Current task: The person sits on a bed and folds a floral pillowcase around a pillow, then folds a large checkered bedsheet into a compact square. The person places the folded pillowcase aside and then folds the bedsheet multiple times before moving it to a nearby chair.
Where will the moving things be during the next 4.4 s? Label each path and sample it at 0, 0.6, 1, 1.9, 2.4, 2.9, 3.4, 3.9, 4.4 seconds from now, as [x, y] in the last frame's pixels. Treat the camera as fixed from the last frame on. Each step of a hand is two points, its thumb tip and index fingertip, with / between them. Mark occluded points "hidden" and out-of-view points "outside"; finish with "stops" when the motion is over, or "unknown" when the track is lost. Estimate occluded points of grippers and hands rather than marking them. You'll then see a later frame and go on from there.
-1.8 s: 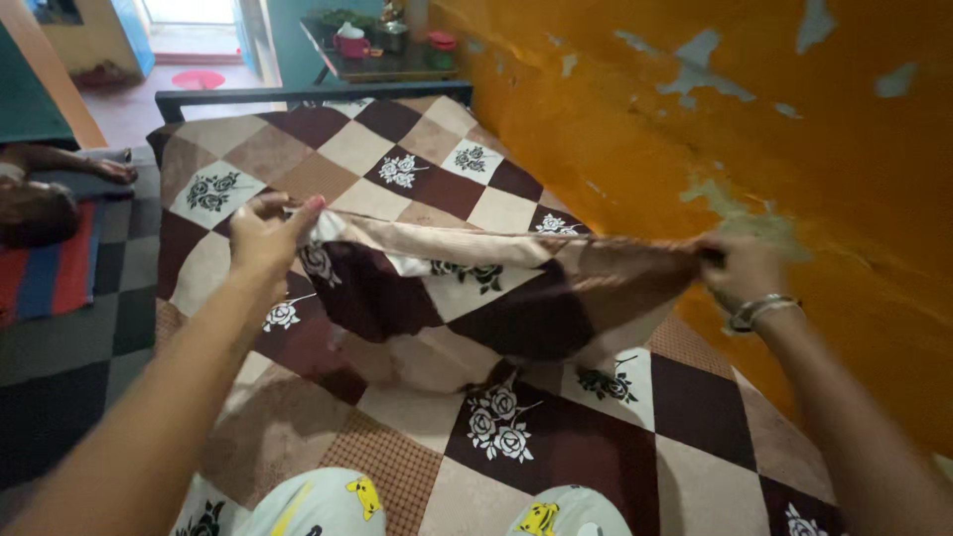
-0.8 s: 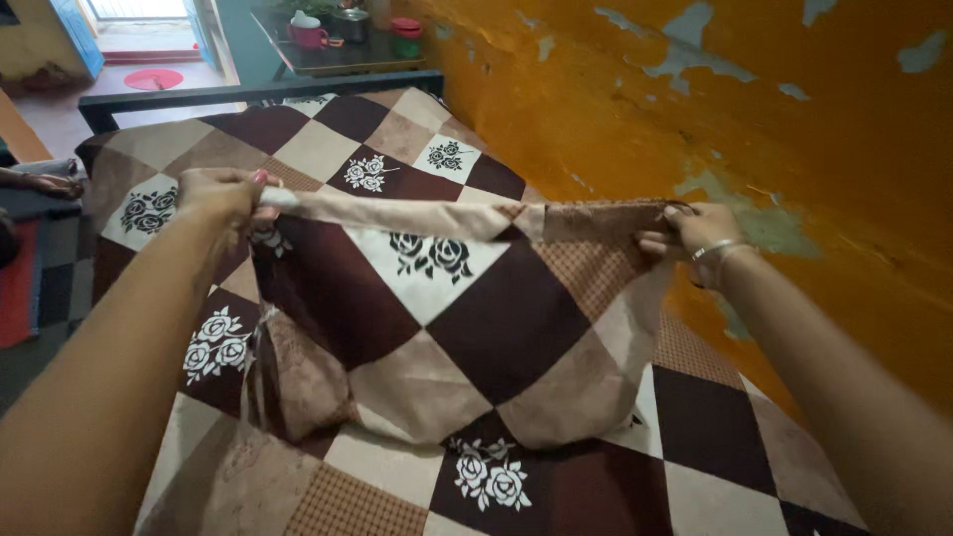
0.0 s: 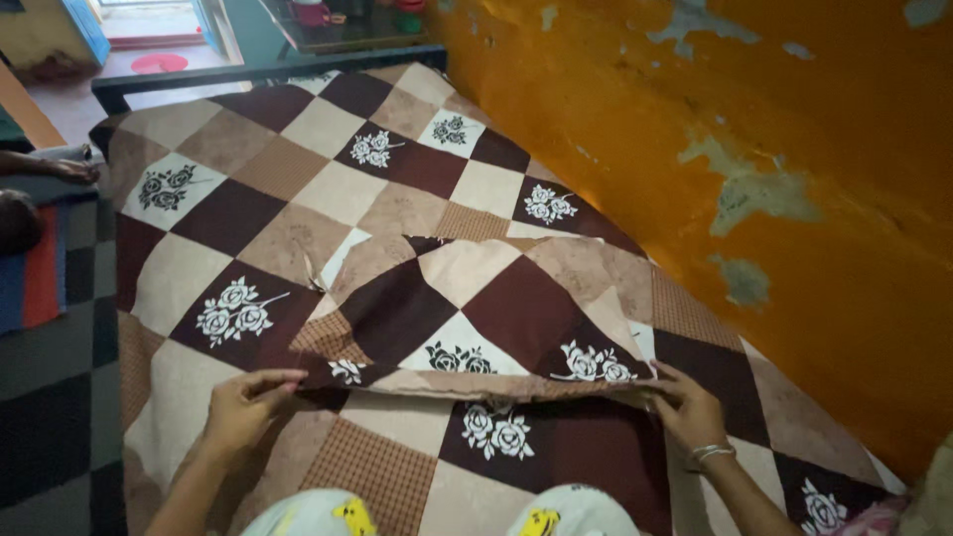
checkered floral pillowcase: [476, 320] [476, 347] [477, 351] [471, 346] [475, 342] [477, 353] [475, 353] [476, 351] [470, 361]
left hand: [293, 388]/[299, 374] [291, 433]/[298, 424] [341, 382]/[331, 369] [437, 349]/[435, 311] [377, 270]/[370, 271] [370, 240]/[370, 250] [335, 239]/[332, 268] [353, 254]/[336, 257] [304, 330]/[301, 338]
right hand: [650, 395]/[646, 378] [678, 465]/[653, 440] [541, 402]/[544, 374] [462, 359]/[468, 327] [545, 300]/[567, 274] stops

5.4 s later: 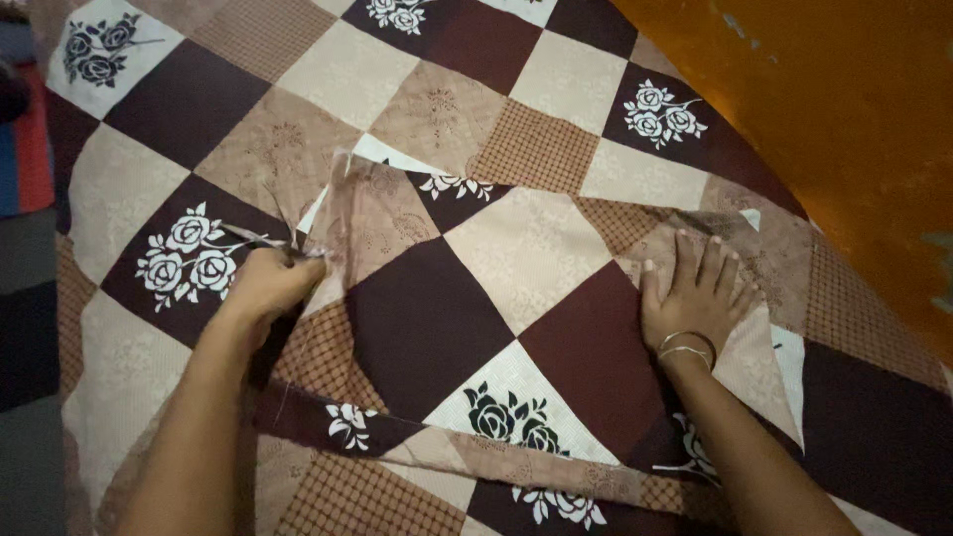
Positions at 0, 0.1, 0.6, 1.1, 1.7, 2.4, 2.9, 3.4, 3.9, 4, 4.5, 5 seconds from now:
left hand: [321, 267]/[311, 281] [319, 256]/[320, 283] [238, 273]/[217, 289] [448, 253]/[446, 207] [395, 221]/[363, 181] [398, 183]/[363, 145] [420, 208]/[393, 161] [424, 237]/[399, 183] [243, 350]/[216, 285] [243, 338]/[205, 266] [451, 437]/[409, 377] [421, 421]/[360, 352]
right hand: [649, 268]/[687, 233] [650, 268]/[687, 234] [651, 270]/[689, 236] [655, 272]/[693, 236] [649, 268]/[687, 231] [690, 242]/[736, 222] [548, 236]/[564, 196] [552, 267]/[566, 228] [719, 382]/[756, 339] [727, 382]/[777, 347] [509, 441]/[530, 382] [783, 523]/[797, 460]

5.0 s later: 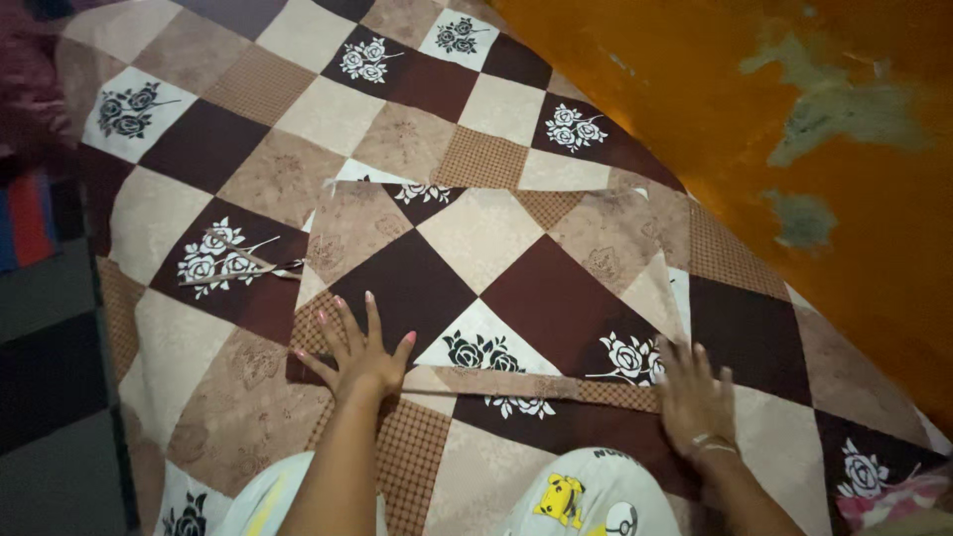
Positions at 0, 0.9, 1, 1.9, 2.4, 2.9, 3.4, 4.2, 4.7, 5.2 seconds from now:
checkered floral pillowcase: [491, 295] [491, 295] [491, 295] [491, 295] [491, 295] [491, 295] [491, 295] [490, 286] [489, 294] [490, 329]
left hand: [413, 333]/[366, 295] [340, 412]/[282, 385] [337, 410]/[278, 376] [464, 437]/[408, 432] [450, 389]/[408, 391] [460, 307]/[453, 270] [411, 300]/[401, 259] [340, 332]/[305, 300] [320, 357]/[311, 338] [303, 397]/[303, 376]
right hand: [658, 376]/[663, 336] [688, 424]/[719, 388] [692, 430]/[723, 391] [676, 447]/[688, 407] [748, 395]/[727, 399] [474, 334]/[478, 298] [647, 342]/[673, 323] [687, 361]/[699, 342] [684, 380]/[675, 373] [690, 418]/[696, 426]

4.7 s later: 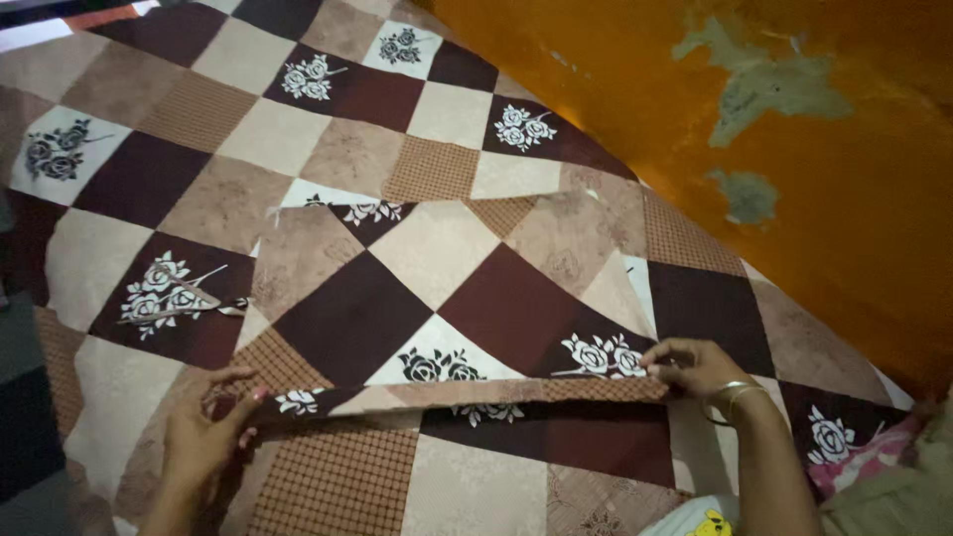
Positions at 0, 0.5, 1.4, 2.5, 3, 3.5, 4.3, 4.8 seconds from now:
checkered floral pillowcase: [447, 305] [450, 342] [452, 301] [448, 272] [446, 273] [446, 278] stops
left hand: [263, 394]/[252, 373] [248, 440]/[248, 416] [239, 284]/[270, 293] [282, 237]/[271, 235] [283, 237]/[273, 238] [289, 238]/[264, 242] [323, 256]/[298, 219] [267, 280]/[249, 259]
right hand: [652, 373]/[642, 367] [661, 413]/[668, 419] [656, 272]/[637, 270] [610, 227]/[621, 231] [603, 231]/[612, 235] [598, 239]/[618, 232] [540, 250]/[559, 217] [627, 289]/[647, 278]

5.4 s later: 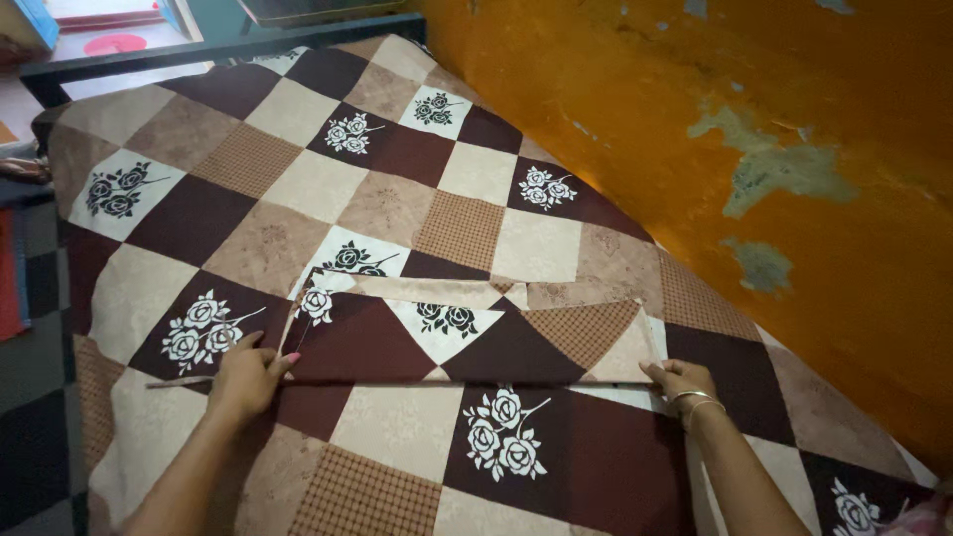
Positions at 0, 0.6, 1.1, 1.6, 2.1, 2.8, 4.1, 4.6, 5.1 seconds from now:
checkered floral pillowcase: [466, 332] [493, 385] [504, 408] [509, 404] [508, 402] [478, 414] [411, 427] [427, 421] [424, 427]
left hand: [297, 355]/[282, 366] [300, 423]/[284, 444] [235, 462]/[224, 473] [138, 443]/[129, 444] [522, 460]/[500, 414] [422, 400]/[447, 393] [341, 388]/[326, 366] [394, 406]/[375, 357] [398, 413]/[375, 368]
right hand: [641, 366]/[650, 381] [696, 420]/[710, 434] [716, 439]/[697, 434] [701, 424]/[682, 418] [688, 432]/[671, 426] [563, 374]/[553, 402] [387, 412]/[399, 368] [483, 393]/[503, 352] [497, 419]/[521, 419]

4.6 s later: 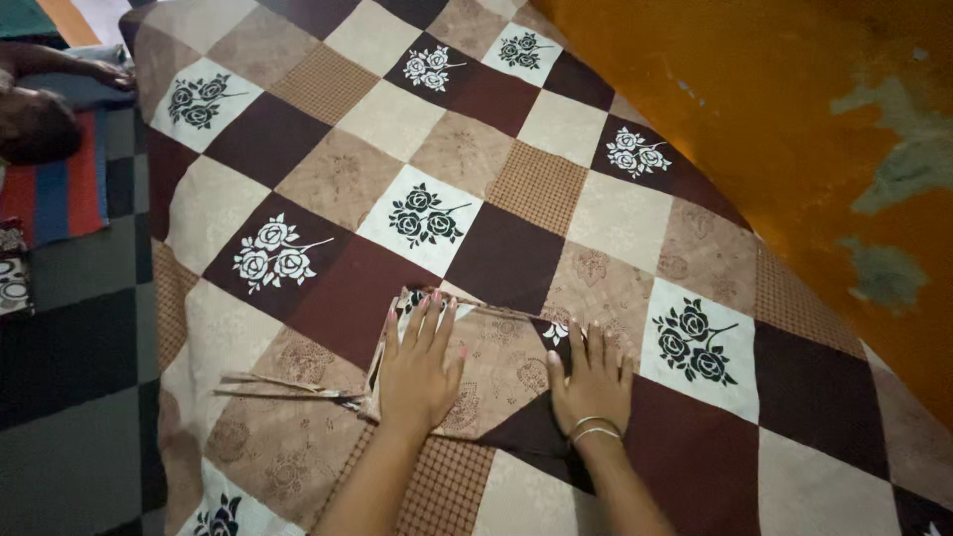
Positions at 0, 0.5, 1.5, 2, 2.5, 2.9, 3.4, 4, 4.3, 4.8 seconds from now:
checkered floral pillowcase: [491, 375] [485, 380] [590, 403] [589, 411] [590, 413] [590, 413] [573, 409] [583, 417] [581, 417] [582, 408]
left hand: [461, 355]/[447, 306] [463, 363]/[446, 316] [560, 442]/[545, 385] [543, 453]/[541, 393] [528, 447]/[524, 388] [473, 451]/[459, 394] [427, 431]/[412, 421] [411, 405]/[376, 421] [533, 396]/[507, 404] [524, 405]/[534, 376]
right hand: [547, 357]/[571, 320] [554, 385]/[577, 389] [695, 422]/[695, 421] [590, 409]/[601, 360] [671, 385]/[716, 360] [579, 428]/[590, 378] stops

